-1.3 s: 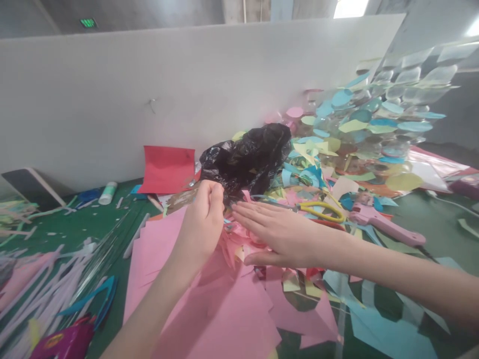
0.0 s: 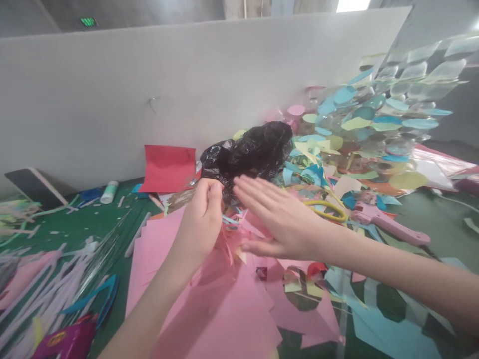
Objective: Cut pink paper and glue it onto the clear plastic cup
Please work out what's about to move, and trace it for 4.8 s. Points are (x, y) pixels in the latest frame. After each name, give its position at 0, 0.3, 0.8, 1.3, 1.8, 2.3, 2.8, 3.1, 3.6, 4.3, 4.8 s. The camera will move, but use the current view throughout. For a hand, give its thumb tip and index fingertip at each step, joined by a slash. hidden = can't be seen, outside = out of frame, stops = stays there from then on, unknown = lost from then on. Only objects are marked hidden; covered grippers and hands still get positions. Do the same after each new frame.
clear plastic cup topped with pink paper: (253, 225) (253, 225) (253, 225) (253, 225) (253, 225) (253, 225) (253, 225) (253, 225) (253, 225) (275, 224) (290, 214)
left hand: (218, 184)/(223, 194) (216, 182)/(222, 193) (235, 189)/(241, 200) (286, 236)/(296, 234) (278, 229)/(290, 237) (204, 177)/(209, 198) (201, 178)/(206, 197) (204, 180)/(208, 199) (231, 205)/(234, 209) (275, 216)/(261, 203) (281, 248)/(308, 220)
right hand: (239, 253)/(232, 196) (246, 252)/(235, 177) (317, 206)/(274, 163) (314, 213)/(293, 148) (306, 200)/(283, 145) (252, 236)/(240, 191) (242, 257)/(237, 201) (248, 255)/(243, 200) (338, 190)/(321, 177) (347, 205)/(326, 208) (323, 211)/(311, 209)

